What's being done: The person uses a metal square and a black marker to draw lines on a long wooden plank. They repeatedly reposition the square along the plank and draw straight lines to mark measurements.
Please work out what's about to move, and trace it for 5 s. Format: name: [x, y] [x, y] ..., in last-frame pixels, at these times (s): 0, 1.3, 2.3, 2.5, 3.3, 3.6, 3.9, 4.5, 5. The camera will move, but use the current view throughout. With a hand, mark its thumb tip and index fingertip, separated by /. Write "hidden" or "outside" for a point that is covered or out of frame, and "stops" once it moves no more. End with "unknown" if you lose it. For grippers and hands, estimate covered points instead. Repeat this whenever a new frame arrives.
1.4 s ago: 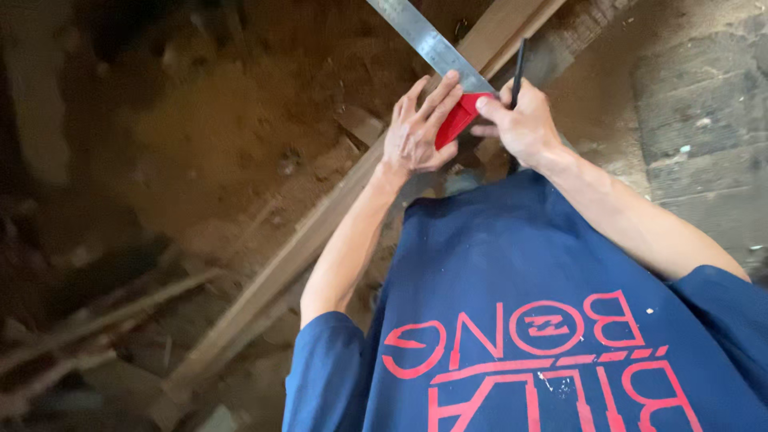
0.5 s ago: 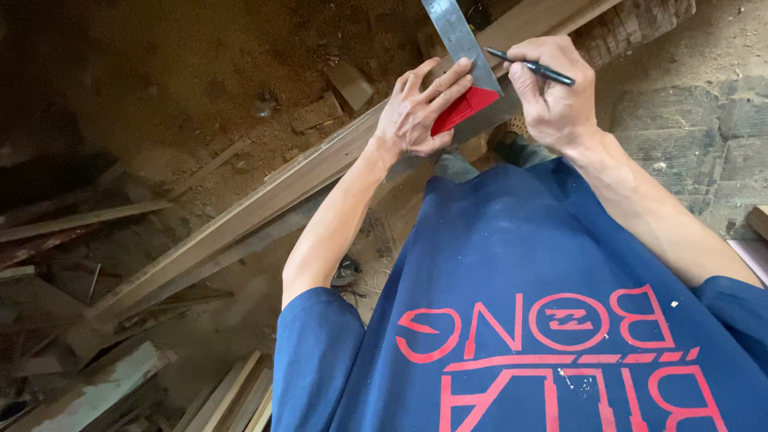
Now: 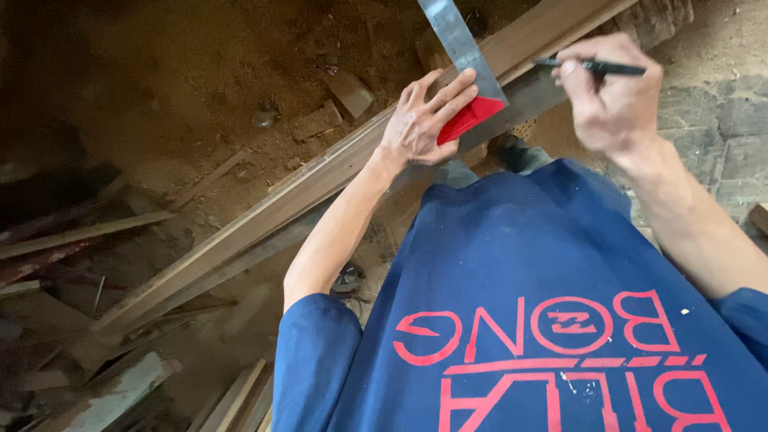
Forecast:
metal try square with red handle: [472, 60] [519, 9] outside outside outside outside outside [397, 85] [228, 204]
black marker pen: [590, 66] [655, 32] outside outside outside outside outside [442, 71] [261, 238]
long wooden plank: [322, 178] [322, 178] [322, 178] [322, 178] [322, 178] [322, 178] [322, 178] [322, 178] [281, 196]
left hand: [452, 138]/[475, 86] [499, 114]/[527, 50] [588, 52]/outside [589, 53]/outside [592, 55]/outside [591, 60]/outside [617, 78]/outside [384, 174]/[322, 157] [276, 238]/[235, 220]
right hand: [570, 57]/[569, 59] [639, 21]/[630, 36] outside/[723, 9] outside outside outside [658, 7]/outside [430, 109]/[448, 95] [276, 242]/[256, 231]

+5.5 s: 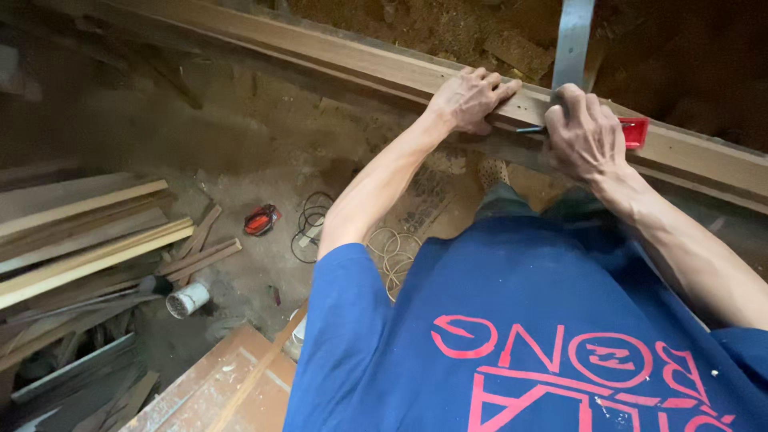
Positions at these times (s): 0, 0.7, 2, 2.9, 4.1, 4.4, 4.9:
metal try square with red handle: [569, 70] [579, 83] outside [209, 91] [168, 19] [164, 15] [157, 12]
black marker pen: [540, 130] [589, 110] [651, 28] [228, 74] outside outside [217, 5]
long wooden plank: [528, 106] [506, 122] outside stops
left hand: [484, 130]/[518, 81] [508, 119]/[488, 84] [579, 128]/[546, 63] [248, 105]/[239, 75] outside/[193, 13] outside/[185, 18] outside/[181, 10]
right hand: [554, 129]/[560, 118] [572, 138]/[585, 114] [573, 47]/[600, 53] [213, 89]/[235, 90] outside outside [211, 6]/outside

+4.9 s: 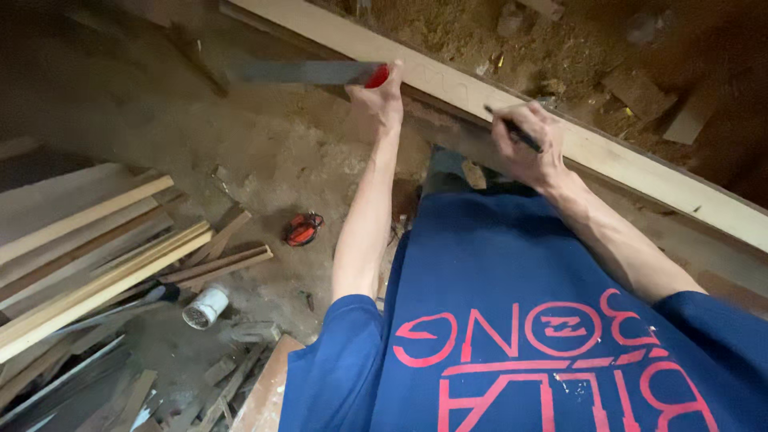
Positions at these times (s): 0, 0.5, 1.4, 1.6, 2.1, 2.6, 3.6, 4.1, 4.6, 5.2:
metal try square with red handle: [338, 73] [332, 87] outside [241, 16] [257, 31] [254, 32] [249, 20] [247, 33] [266, 12] [272, 23]
black marker pen: [515, 130] [588, 75] outside outside outside outside outside outside outside outside
left hand: [396, 60]/[363, 69] [403, 67]/[364, 76] outside outside outside outside outside outside outside outside
right hand: [495, 123]/[493, 117] [559, 68]/[549, 91] outside outside outside outside outside outside outside outside

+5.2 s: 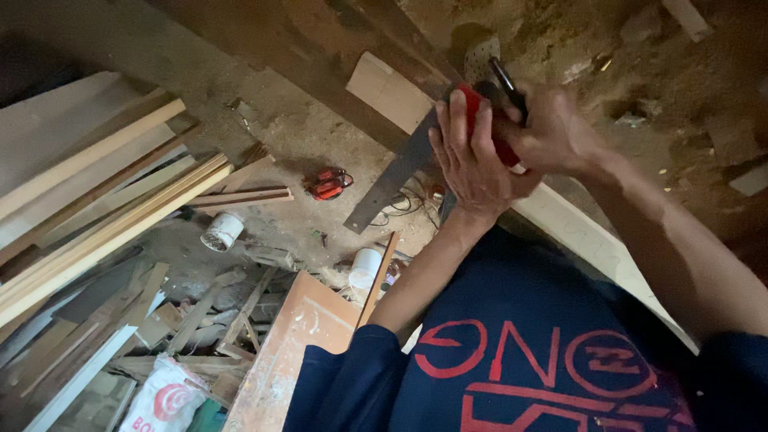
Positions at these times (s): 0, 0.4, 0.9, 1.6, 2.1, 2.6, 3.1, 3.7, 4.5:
metal try square with red handle: [419, 146] [415, 141] [415, 138] [412, 147] [547, 145] outside [713, 295] [682, 321] [684, 317]
black marker pen: [510, 89] [515, 82] [524, 68] [599, 114] [660, 153] outside [623, 371] [706, 399] [702, 375]
left hand: [546, 147]/[487, 104] [542, 139]/[481, 96] [542, 137]/[487, 91] [546, 147]/[479, 106] [575, 244]/[563, 202] outside [737, 273]/[741, 245] [703, 313]/[704, 280] [703, 310]/[705, 281]
right hand: [500, 124]/[518, 124] [509, 119]/[522, 124] [510, 100]/[526, 103] [448, 50]/[458, 52] [595, 169]/[625, 180] outside [651, 384]/[638, 359] [726, 394]/[705, 371] [714, 358]/[712, 356]

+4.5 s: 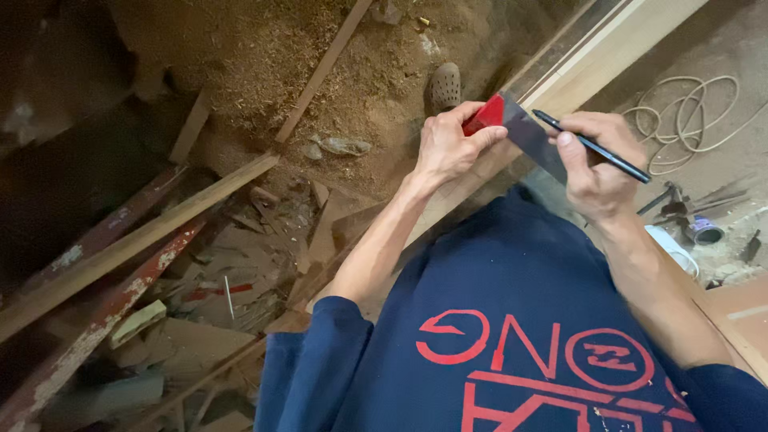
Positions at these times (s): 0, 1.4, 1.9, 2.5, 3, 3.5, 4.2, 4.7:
metal try square with red handle: [528, 134] [559, 103] [563, 93] outside outside outside hidden outside
black marker pen: [592, 146] [630, 122] [702, 104] outside hidden hidden hidden hidden
left hand: [505, 132]/[490, 107] [535, 97]/[514, 77] [537, 82]/[516, 60] outside outside outside unknown
right hand: [563, 132]/[562, 133] [607, 106]/[605, 100] [673, 88]/[677, 78] outside unknown

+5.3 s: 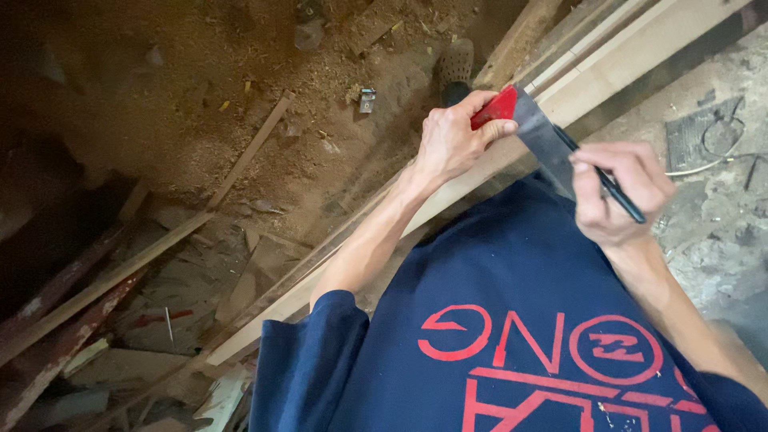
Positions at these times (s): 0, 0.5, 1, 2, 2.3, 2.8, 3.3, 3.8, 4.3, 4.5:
metal try square with red handle: [540, 134] [582, 116] [576, 108] outside outside outside hidden hidden hidden hidden
black marker pen: [599, 174] [674, 143] [647, 123] outside outside outside hidden hidden hidden hidden
left hand: [516, 127]/[499, 98] [554, 101]/[536, 68] [549, 97]/[531, 70] [767, 43]/[733, 14] outside outside unknown
right hand: [591, 160]/[588, 153] [662, 131]/[659, 126] [631, 109]/[627, 108] outside outside outside unknown

